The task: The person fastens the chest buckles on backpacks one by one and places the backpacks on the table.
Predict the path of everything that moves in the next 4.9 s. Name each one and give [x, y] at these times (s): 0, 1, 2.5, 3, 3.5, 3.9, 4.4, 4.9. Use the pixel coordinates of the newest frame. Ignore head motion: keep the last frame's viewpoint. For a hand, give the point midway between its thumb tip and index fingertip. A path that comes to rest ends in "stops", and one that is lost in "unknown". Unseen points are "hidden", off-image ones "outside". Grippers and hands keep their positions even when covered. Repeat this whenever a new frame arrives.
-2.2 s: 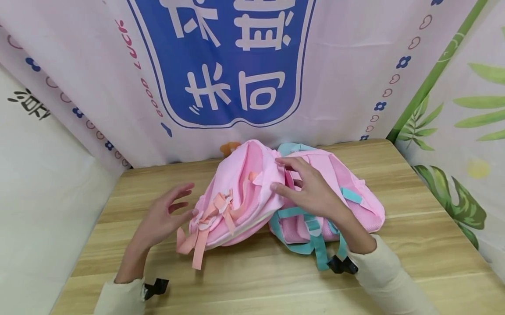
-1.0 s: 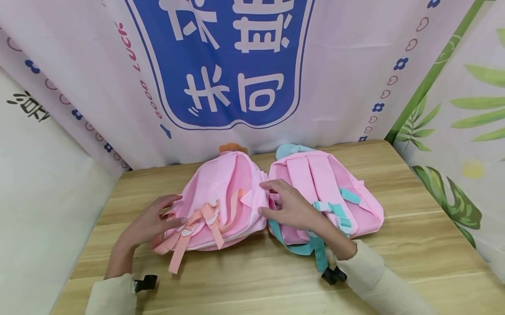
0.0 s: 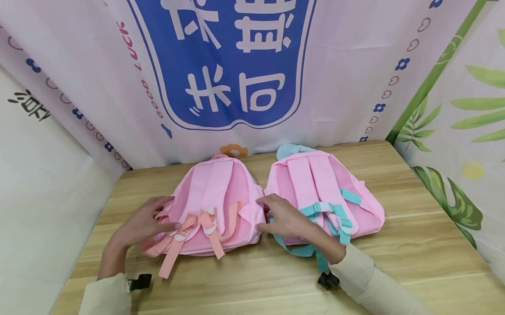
left hand: [172, 210] [169, 209] [183, 236] [177, 230] [174, 224] [178, 223] [184, 216] [184, 215]
right hand: [250, 213] [247, 211] [200, 214] [207, 217] [222, 216] [216, 214] [206, 216] [210, 219]

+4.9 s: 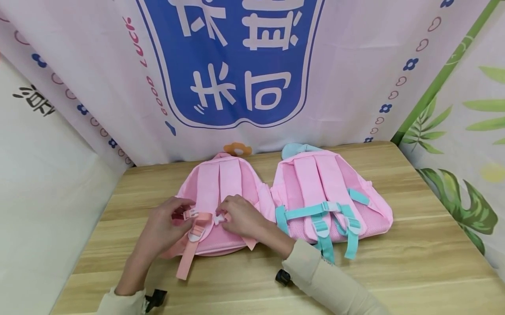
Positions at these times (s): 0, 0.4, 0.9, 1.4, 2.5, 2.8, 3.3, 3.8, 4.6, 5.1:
left hand: [187, 213] [187, 213] [188, 213] [193, 202] [206, 207] [208, 208] stops
right hand: [212, 218] [214, 217] [217, 208] [225, 206] stops

